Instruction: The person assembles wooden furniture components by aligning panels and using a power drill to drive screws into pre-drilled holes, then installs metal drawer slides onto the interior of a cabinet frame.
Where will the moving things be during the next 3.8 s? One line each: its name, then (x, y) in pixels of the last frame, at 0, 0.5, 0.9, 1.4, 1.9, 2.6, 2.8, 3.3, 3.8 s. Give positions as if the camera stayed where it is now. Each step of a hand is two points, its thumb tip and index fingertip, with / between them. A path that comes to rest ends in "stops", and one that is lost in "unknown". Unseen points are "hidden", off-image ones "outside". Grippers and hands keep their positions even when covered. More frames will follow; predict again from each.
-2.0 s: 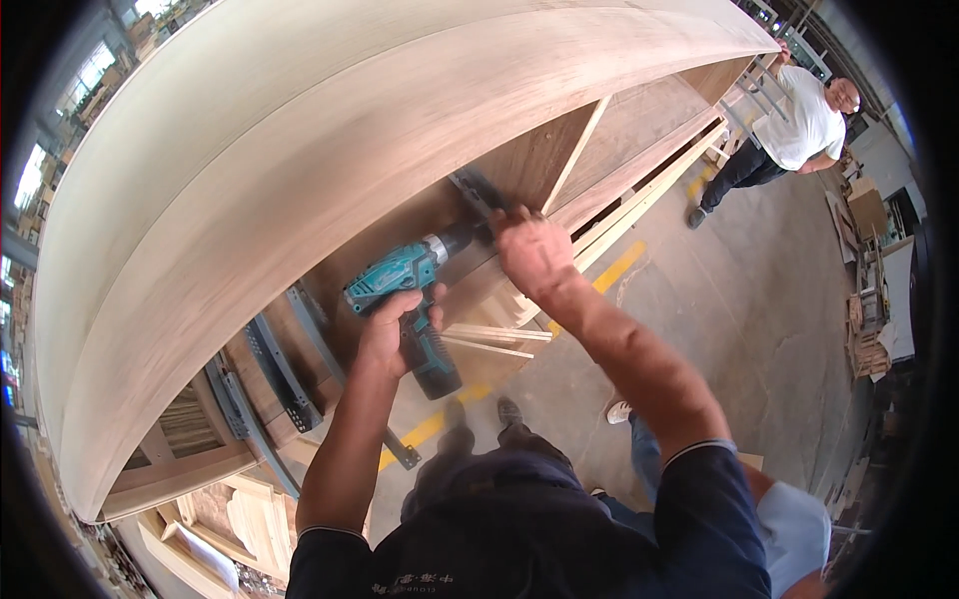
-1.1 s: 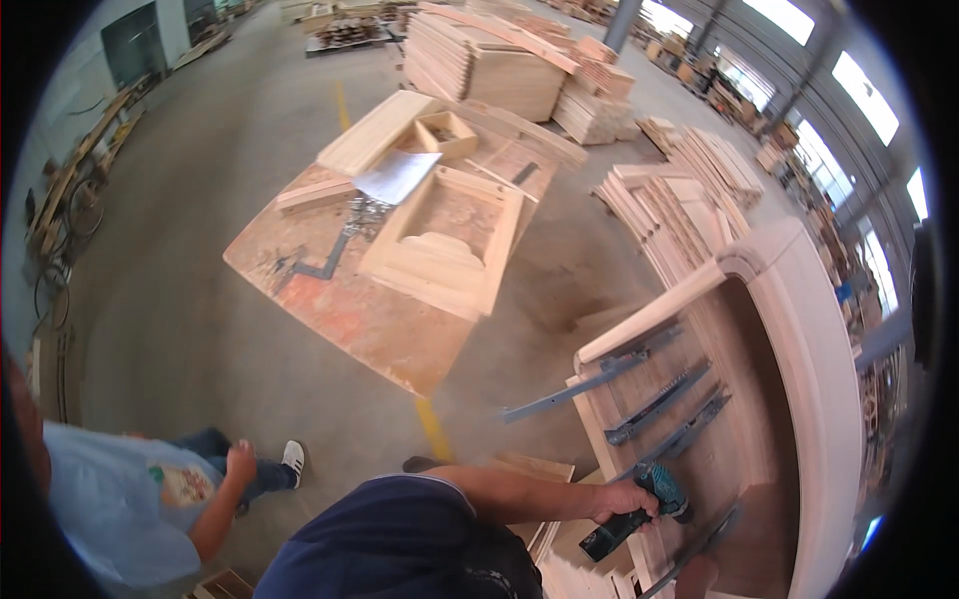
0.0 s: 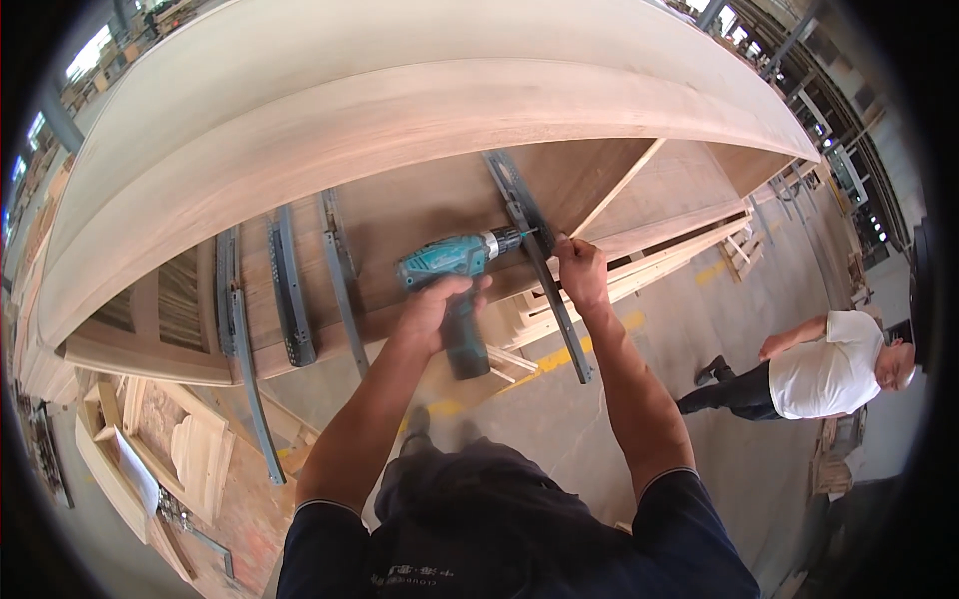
teal cordless drill: (453, 270) (455, 265) (452, 260) (458, 261) (466, 255) (464, 249) (463, 242) (444, 259) (381, 295)
grey metal drawer slide: (538, 258) (539, 263) (537, 264) (545, 270) (553, 253) (545, 239) (542, 231) (540, 229) (522, 246)
left hand: (467, 280)/(476, 269) (469, 275)/(478, 266) (468, 273)/(478, 264) (470, 272)/(483, 266) (482, 261)/(491, 263) (483, 253)/(493, 251) (482, 250)/(492, 249) (464, 261)/(474, 260) (399, 301)/(413, 294)
right hand: (561, 235)/(562, 253) (560, 232)/(555, 254) (558, 233)/(554, 254) (563, 236)/(555, 255) (557, 232)/(559, 228) (553, 219)/(557, 220) (552, 216)/(556, 217) (552, 209)/(556, 209) (499, 217)/(503, 215)

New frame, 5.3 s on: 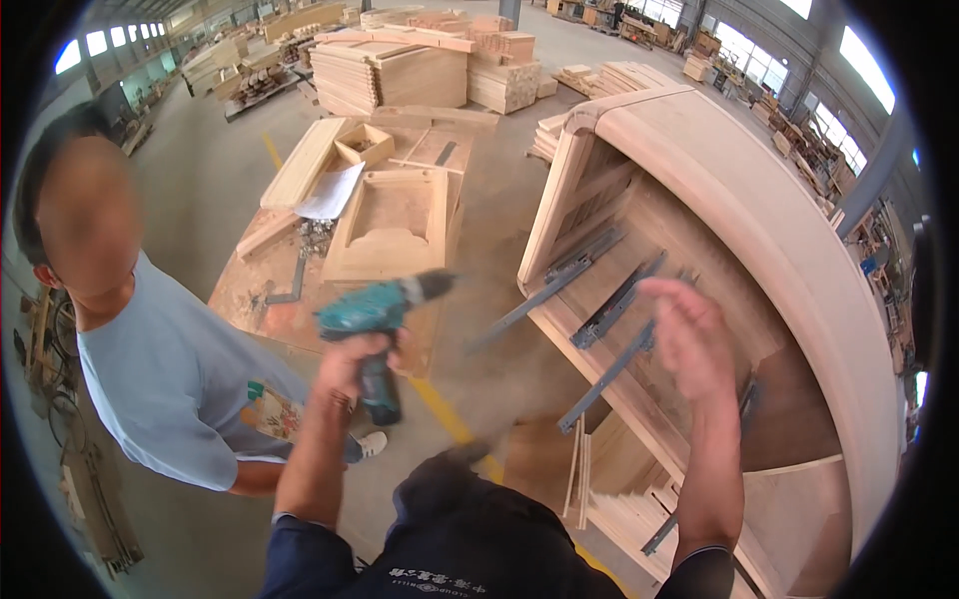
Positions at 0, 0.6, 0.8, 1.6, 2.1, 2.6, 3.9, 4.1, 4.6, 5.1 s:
teal cordless drill: (372, 317) (445, 331) (462, 342) (427, 310) (437, 316) (417, 335) hidden hidden hidden hidden
grey metal drawer slide: (742, 412) (742, 412) (742, 412) (742, 412) (742, 412) (742, 412) (703, 472) (691, 487) (669, 513) (655, 529)
left hand: (392, 340)/(406, 320) (456, 354)/(472, 334) (468, 363)/(486, 341) (433, 330)/(448, 307) (445, 334)/(463, 318) (426, 348)/(447, 334) (712, 355)/(710, 366) (706, 351)/(705, 363) stops
right hand: (638, 322)/(623, 308) (575, 338)/(562, 334) (570, 346)/(557, 345) (602, 321)/(593, 321) (575, 315)/(564, 319) (513, 340)/(492, 341) (678, 480)/(669, 496) (683, 472)/(671, 491) (685, 469)/(675, 485) (680, 471)/(673, 480)

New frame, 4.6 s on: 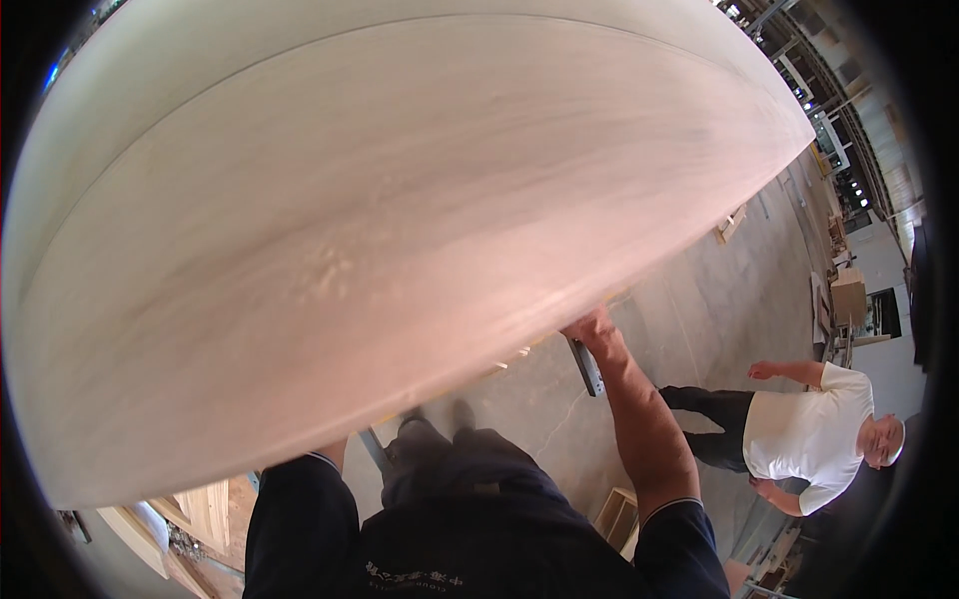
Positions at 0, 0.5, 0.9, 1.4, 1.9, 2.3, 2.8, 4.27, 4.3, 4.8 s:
teal cordless drill: hidden hidden hidden hidden (347, 255) (362, 455) outside (303, 583) (321, 580) (626, 474)
grey metal drawer slide: (586, 365) (592, 371) (584, 364) (556, 303) (523, 271) (511, 264) stops
left hand: (394, 176)/(408, 180) (392, 175)/(407, 180) (388, 175)/(402, 180) (399, 170)/(413, 178) (355, 268)/(372, 254) (390, 472)/(389, 434) outside/(304, 593) outside/(284, 571) (334, 598)/(304, 566) (621, 526)/(635, 481)
right hand: (534, 279)/(546, 288) (532, 281)/(537, 285) (534, 276)/(541, 286) (527, 273)/(541, 285) (520, 237)/(523, 246) (448, 287)/(447, 304) (376, 516)/(372, 524) outside/(300, 580) outside/(316, 580) (611, 493)/(605, 479)

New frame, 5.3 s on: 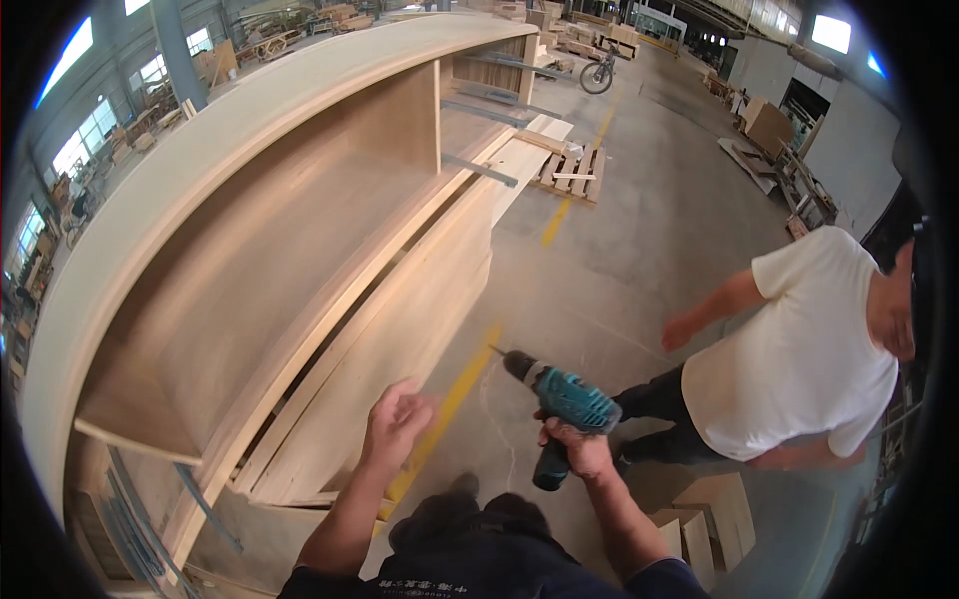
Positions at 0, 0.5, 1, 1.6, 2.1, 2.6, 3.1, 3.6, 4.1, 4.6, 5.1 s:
teal cordless drill: (566, 404) (599, 207) (500, 106) (447, 111) (447, 114) (450, 107) (453, 102) (457, 96) (464, 101) (422, 85) (416, 90)
grey metal drawer slide: (482, 112) (482, 112) (467, 91) (470, 94) (467, 100) (474, 101) (466, 107) (465, 108) (474, 102) (468, 109) (466, 107)
left hand: (425, 409)/(417, 383) (447, 153)/(431, 160) (432, 113)/(424, 122) (423, 113)/(415, 123) (420, 114)/(416, 126) (424, 114)/(432, 119) (422, 114)/(422, 121) (424, 113)/(426, 121) (434, 103)/(433, 114) (424, 103)/(428, 122) (431, 114)/(439, 118)
right hand: (551, 425)/(546, 409) (589, 212)/(584, 209) (501, 113)/(491, 113) (455, 120)/(443, 121) (454, 121)/(442, 122) (457, 113)/(443, 115) unknown

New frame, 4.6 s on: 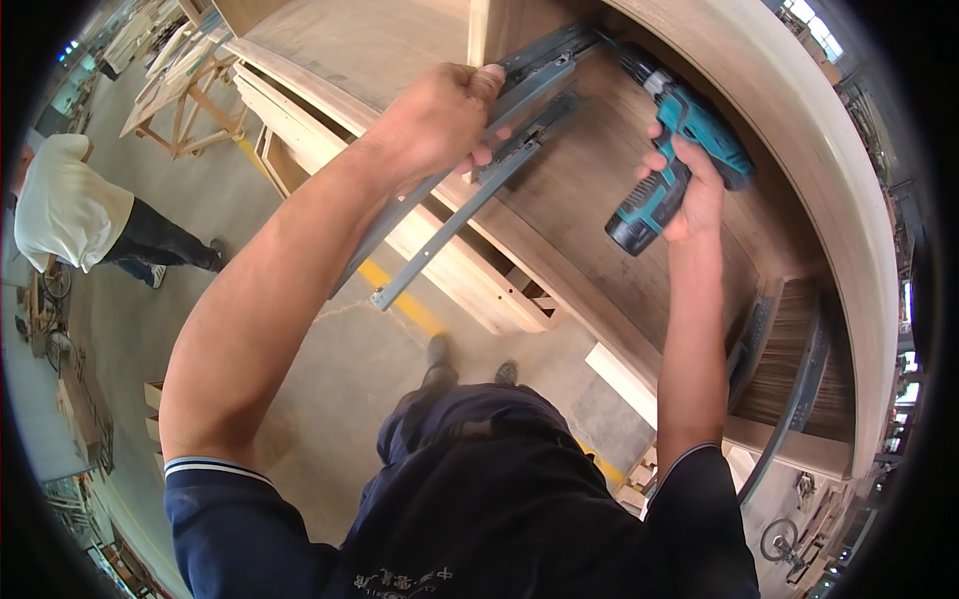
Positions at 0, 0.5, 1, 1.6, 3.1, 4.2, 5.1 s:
teal cordless drill: (689, 138) (673, 128) (673, 131) (679, 142) (641, 301) (577, 238) (585, 229)
grey metal drawer slide: (457, 157) (464, 151) (462, 154) (457, 149) (614, 287) stops
grey metal drawer slide: (477, 201) (477, 201) (477, 201) (477, 201) (493, 189) (516, 151) (514, 151)
left hand: (509, 71)/(501, 113) (513, 108)/(478, 117) (509, 111)/(478, 121) (503, 112)/(487, 129) (509, 160)/(520, 200) (491, 209)/(466, 187) (485, 211)/(463, 189)
right hand: (676, 140)/(662, 119) (657, 126)/(648, 107) (658, 128)/(647, 116) (665, 141)/(652, 122) (628, 322)/(614, 293) (562, 239)/(551, 233) (572, 235)/(560, 230)

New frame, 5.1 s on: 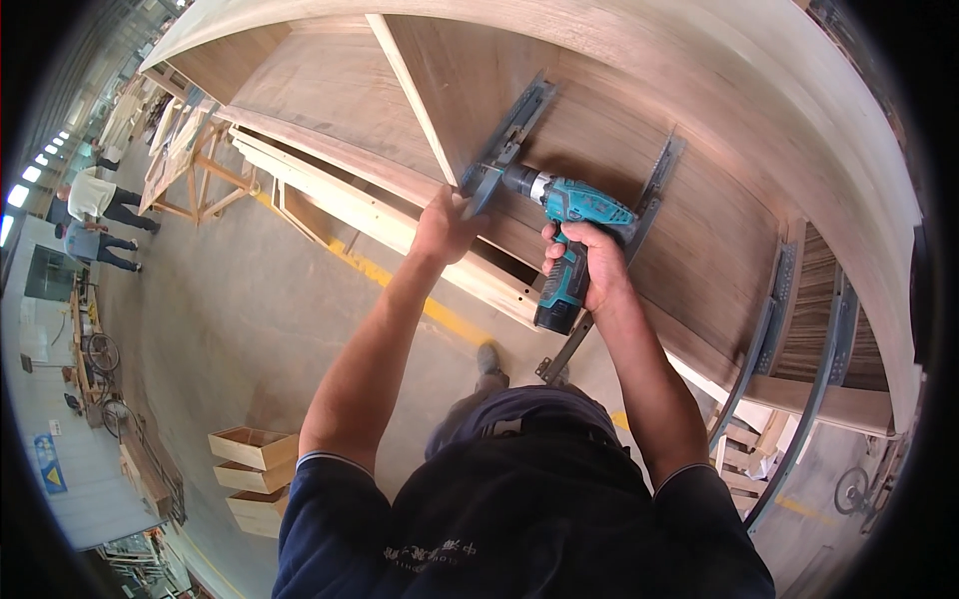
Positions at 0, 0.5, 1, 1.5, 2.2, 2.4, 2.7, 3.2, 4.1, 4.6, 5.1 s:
teal cordless drill: (578, 217) (586, 208) (601, 223) (627, 176) (601, 152) (591, 163) (590, 180) (605, 186) (638, 169) (687, 327) (685, 389)
left hand: (484, 220)/(461, 204) (483, 220)/(457, 201) (470, 180)/(482, 205) (432, 203)/(444, 193) (483, 219)/(447, 199) (483, 218)/(448, 201) (479, 214)/(449, 202) (481, 214)/(455, 203) (502, 193)/(488, 195) (556, 204)/(541, 193) (533, 193)/(536, 184)
right hand: (566, 226)/(556, 223) (571, 221)/(561, 219) (591, 244)/(577, 233) (611, 184)/(597, 177) (592, 143)/(583, 139) (592, 139)/(582, 136) (603, 126)/(586, 129) (621, 126)/(594, 132) (631, 178)/(617, 173) (674, 346)/(664, 320) (667, 410)/(663, 380)

